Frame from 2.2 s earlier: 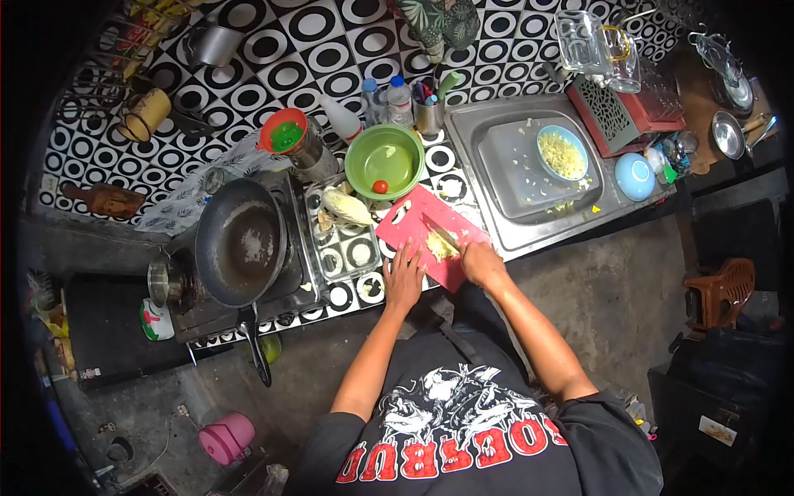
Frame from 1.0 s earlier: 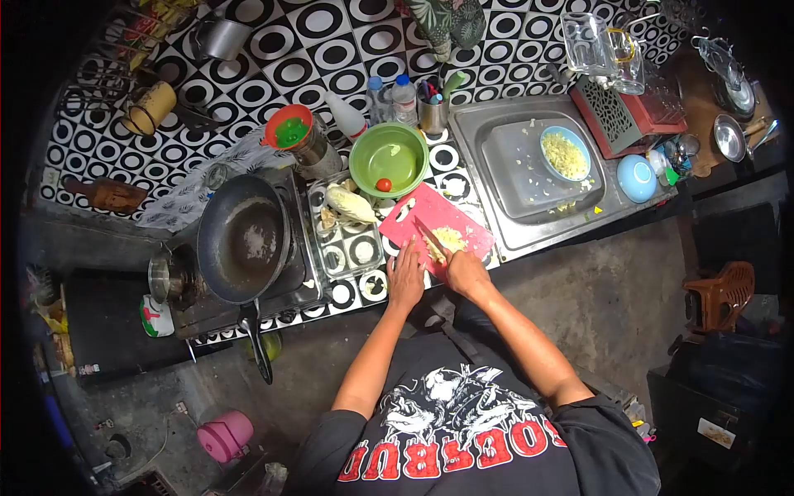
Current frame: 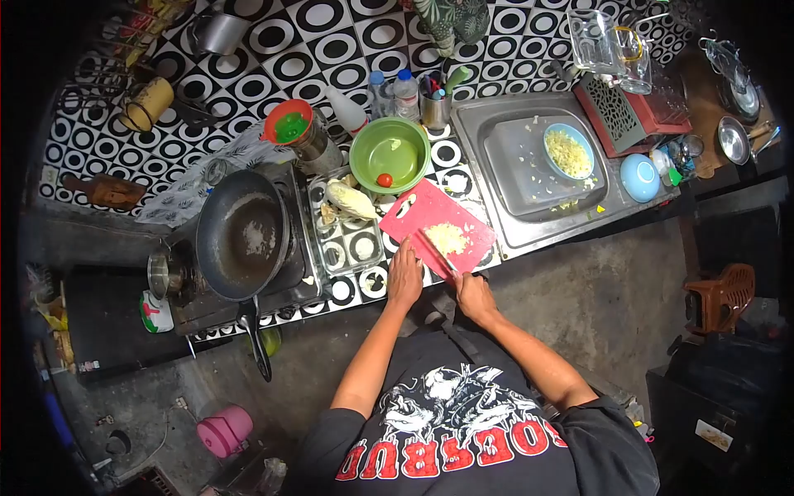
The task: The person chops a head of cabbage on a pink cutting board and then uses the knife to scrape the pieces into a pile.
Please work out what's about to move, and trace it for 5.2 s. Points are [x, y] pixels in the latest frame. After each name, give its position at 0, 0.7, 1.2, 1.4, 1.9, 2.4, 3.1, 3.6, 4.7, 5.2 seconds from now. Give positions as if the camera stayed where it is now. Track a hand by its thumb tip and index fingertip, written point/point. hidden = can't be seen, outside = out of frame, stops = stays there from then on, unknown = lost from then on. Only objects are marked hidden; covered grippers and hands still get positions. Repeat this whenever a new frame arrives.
kitchen knife: [438, 253] [437, 245] [436, 240] [436, 241] [442, 238] [442, 235] [443, 237] [449, 230] stops
left hand: [421, 261]/[413, 249] [422, 260]/[414, 248] [422, 260]/[414, 248] [422, 262]/[414, 249] [435, 266]/[415, 251] stops
right hand: [459, 271]/[466, 284] [452, 257]/[462, 273] [450, 253]/[461, 270] [451, 252]/[462, 267] [457, 249]/[468, 265] [459, 244]/[469, 260] [459, 248]/[470, 262] [465, 241]/[476, 257] [468, 245]/[482, 261] [465, 249]/[478, 265]

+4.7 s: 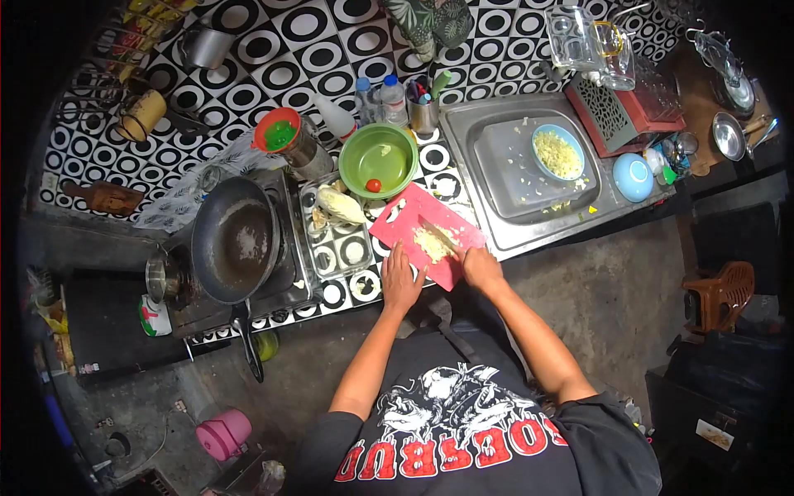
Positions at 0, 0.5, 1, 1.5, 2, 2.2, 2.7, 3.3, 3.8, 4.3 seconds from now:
right hand: [455, 248]/[470, 264] [452, 252]/[467, 268] [457, 245]/[471, 262] [463, 236]/[477, 254] [464, 246]/[471, 257] [462, 237]/[469, 247] [458, 245]/[460, 259] [446, 257]/[455, 275] [449, 255]/[460, 272] [463, 261]/[465, 270]

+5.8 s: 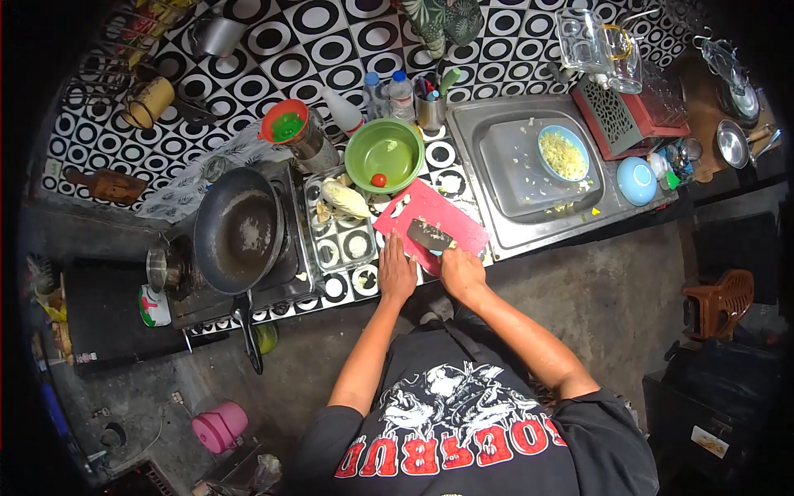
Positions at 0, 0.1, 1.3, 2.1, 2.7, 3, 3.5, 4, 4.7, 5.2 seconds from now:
kitchen knife: [432, 238] [440, 244] [447, 246] [447, 241] [439, 242] [430, 252] [429, 248] [434, 248] [438, 253] [435, 247]
right hand: [446, 262]/[449, 264] [454, 267]/[458, 269] [463, 265]/[474, 272] [471, 268]/[459, 239] [465, 275]/[451, 243] [459, 284]/[442, 252] [460, 281]/[442, 250] [464, 284]/[445, 253] [468, 284]/[449, 254] [467, 277]/[448, 246]

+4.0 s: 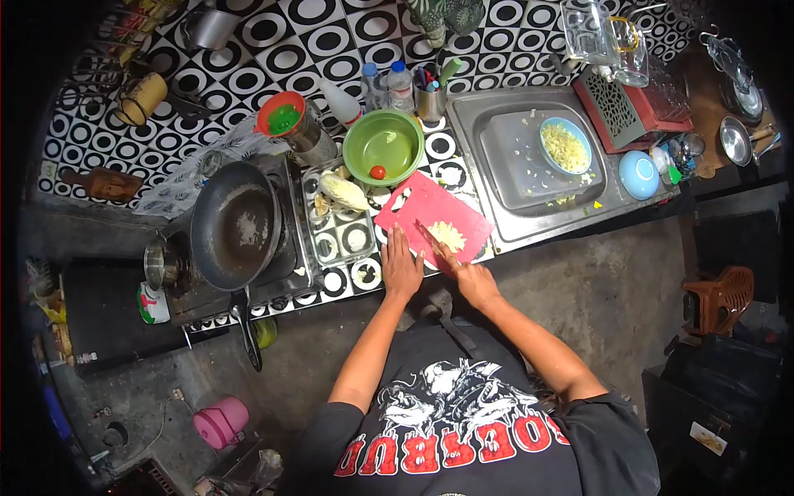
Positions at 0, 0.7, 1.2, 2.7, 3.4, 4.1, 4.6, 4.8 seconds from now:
kitchen knife: [434, 242] [439, 246] [436, 241] [441, 236] [449, 237] stops
right hand: [464, 278]/[446, 246] [469, 278]/[449, 247] [468, 271]/[448, 240] [473, 259]/[450, 233] [478, 254]/[456, 228] stops

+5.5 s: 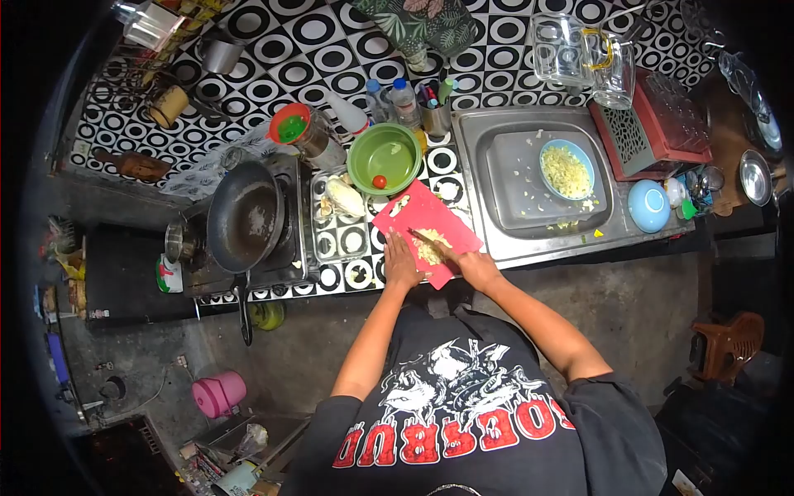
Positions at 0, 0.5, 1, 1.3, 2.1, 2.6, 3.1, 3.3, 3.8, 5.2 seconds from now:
kitchen knife: [433, 243] [437, 242] [437, 243] [440, 248] [448, 253] [445, 242] [445, 243] [444, 246] [442, 240] [444, 237]
right hand: [465, 261]/[443, 240] [470, 258]/[443, 238] [471, 261]/[444, 240] [474, 267]/[447, 244] [463, 272]/[455, 256] [475, 268]/[455, 240] [475, 267]/[451, 240] [473, 270]/[451, 245] [473, 263]/[452, 239] [473, 257]/[451, 232]

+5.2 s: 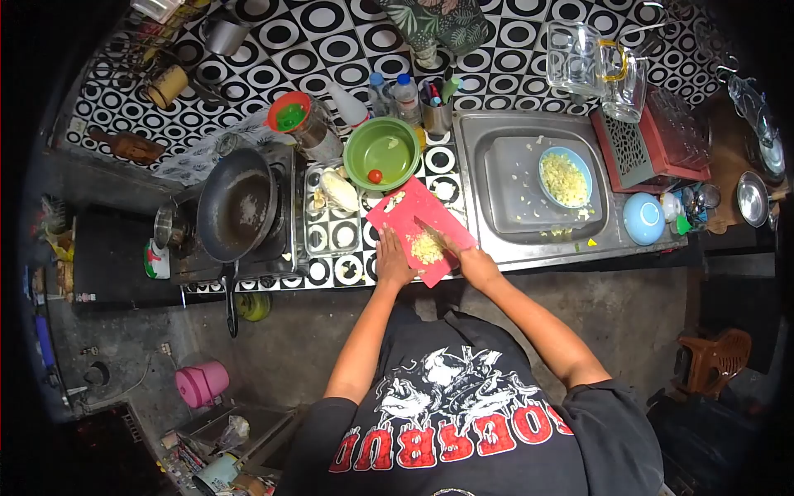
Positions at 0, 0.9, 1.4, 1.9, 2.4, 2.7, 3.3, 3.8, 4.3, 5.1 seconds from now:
kitchen knife: [438, 237] [434, 240] [428, 247] [450, 237] [426, 259] [425, 260] [428, 258] [431, 256] [434, 255] [432, 245]
right hand: [466, 259]/[445, 232] [459, 267]/[442, 242] [456, 274]/[435, 245] [468, 257]/[466, 246] [452, 277]/[445, 263] [448, 279]/[425, 251] [457, 282]/[432, 252] [465, 280]/[436, 253] [468, 278]/[443, 254] [465, 270]/[443, 247]

